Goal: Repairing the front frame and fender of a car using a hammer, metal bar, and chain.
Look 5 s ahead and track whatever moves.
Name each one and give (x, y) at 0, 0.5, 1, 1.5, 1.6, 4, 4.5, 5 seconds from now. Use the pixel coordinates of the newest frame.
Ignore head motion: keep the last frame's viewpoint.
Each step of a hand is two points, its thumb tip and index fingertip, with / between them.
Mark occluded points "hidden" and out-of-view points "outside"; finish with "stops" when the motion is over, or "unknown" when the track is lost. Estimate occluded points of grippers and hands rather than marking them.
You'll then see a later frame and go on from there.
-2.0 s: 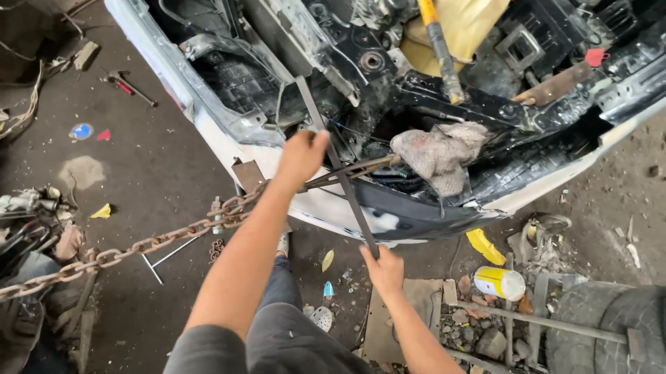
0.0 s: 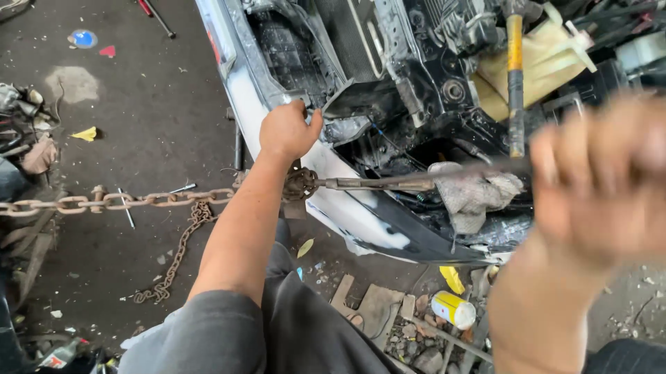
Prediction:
long flat metal bar: (458, 172) (432, 305) (375, 275) (369, 234) (369, 213) (427, 262) (408, 275) (352, 261)
steel turnbuckle: (380, 184) (454, 260) (389, 185) (389, 192) (399, 190) (358, 186) (405, 213) (371, 196)
left hand: (318, 111)/(303, 119) (323, 114)/(306, 119) (319, 124)/(309, 127) (341, 153)/(334, 145) (373, 188)/(366, 174) (325, 115)/(308, 116) (325, 139)/(305, 140) (326, 142)/(309, 140)
right hand: (643, 157)/(596, 185) outside outside/(399, 359) (385, 316)/(386, 308) (380, 298)/(381, 291) (519, 331)/(558, 337) outside (359, 344)/(370, 336)

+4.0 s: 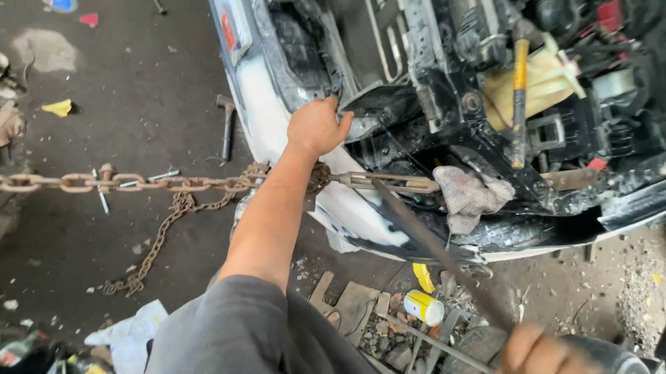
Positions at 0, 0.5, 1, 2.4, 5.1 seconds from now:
long flat metal bar: (442, 258) (427, 268) (349, 257) (370, 171) (326, 284)
steel turnbuckle: (387, 183) (449, 208) (376, 196) (389, 179) (373, 185)
left hand: (349, 114)/(331, 113) (346, 137)/(325, 136) (346, 139)/(329, 136) (379, 117)/(364, 120) (323, 111)/(306, 115)
right hand: (526, 321)/(560, 327) outside/(434, 371) (352, 337)/(363, 330) (367, 247)/(373, 241) outside

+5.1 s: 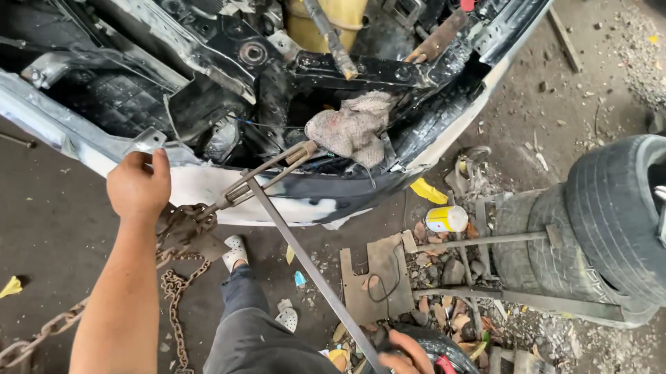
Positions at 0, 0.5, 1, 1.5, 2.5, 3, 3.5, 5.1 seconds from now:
long flat metal bar: (315, 275) (303, 242) (259, 176) (256, 166) hidden hidden (56, 10) (292, 194)
steel turnbuckle: (268, 173) (277, 178) (267, 159) (267, 159) hidden hidden (66, 138) (265, 139)
right hand: outside/(384, 361) (343, 290)/(349, 279) (316, 243)/(319, 240) (309, 232)/(309, 231) (91, 12)/(95, 4) unknown

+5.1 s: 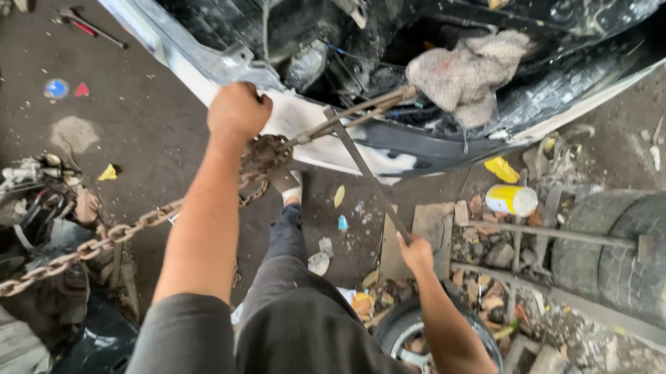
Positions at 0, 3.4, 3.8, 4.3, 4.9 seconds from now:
long flat metal bar: (368, 177) (432, 307) (446, 295) (420, 307) (307, 308)
steel turnbuckle: (356, 114) (507, 72) stops
left hand: (263, 101)/(255, 107) (220, 154)/(212, 162) (258, 254)/(247, 256) (270, 263)/(262, 266) (306, 299)/(295, 273)
right hand: (398, 237)/(406, 238) outside outside/(550, 369) (434, 294)/(415, 307) (299, 293)/(292, 293)

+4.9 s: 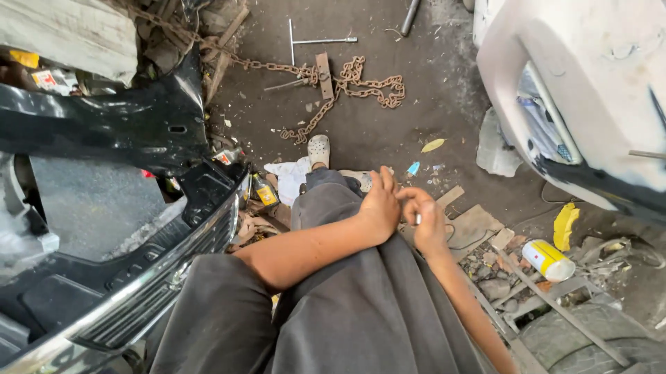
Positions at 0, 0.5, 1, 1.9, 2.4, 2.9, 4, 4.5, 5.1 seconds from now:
long flat metal bar: (418, 218) hidden hidden hidden hidden hidden (355, 206) (334, 224) (376, 118)
rusty metal plate with threaded rod: (324, 76) (324, 76) (324, 76) (324, 76) (324, 76) (324, 76) (324, 76) (324, 76) (293, 107)
left hand: (392, 215)/(394, 190) (388, 198)/(394, 177) (398, 190)/(404, 166) (409, 185)/(400, 167) (415, 181)/(402, 170) (402, 186)/(407, 171) (279, 175)/(276, 173) (258, 141)/(246, 128) (298, 184)/(297, 193)
right hand: (433, 200)/(402, 199) (404, 192)/(394, 195) (431, 189)/(411, 187) (458, 164)/(430, 168) (461, 156)/(436, 161) (446, 160)/(437, 177) (352, 221)/(350, 218) (327, 240)/(326, 245) (382, 156)/(391, 149)

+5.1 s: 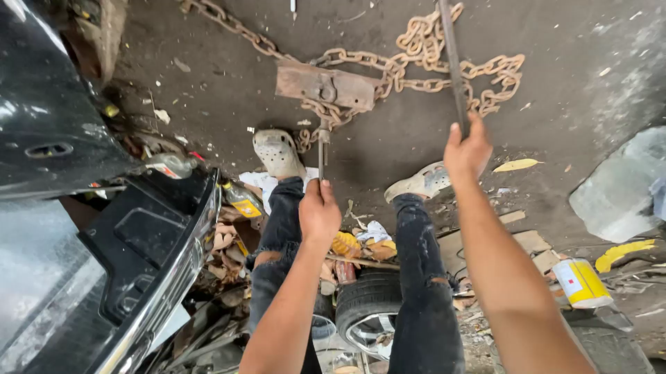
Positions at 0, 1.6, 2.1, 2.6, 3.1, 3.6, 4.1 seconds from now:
long flat metal bar: (453, 62) (413, 85) stops
long rusty chain: (390, 73) (318, 143) (378, 60) (523, 155) hidden hidden hidden
rusty metal plate with threaded rod: (326, 86) (447, 215) (516, 241) (494, 248) outside outside outside
left hand: (327, 183)/(324, 191) (315, 195)/(311, 185) (264, 116)/(253, 110) unknown
right hand: (452, 130)/(469, 120) (440, 235)/(449, 214) (504, 250)/(521, 239) (491, 261)/(499, 244) outside outside outside

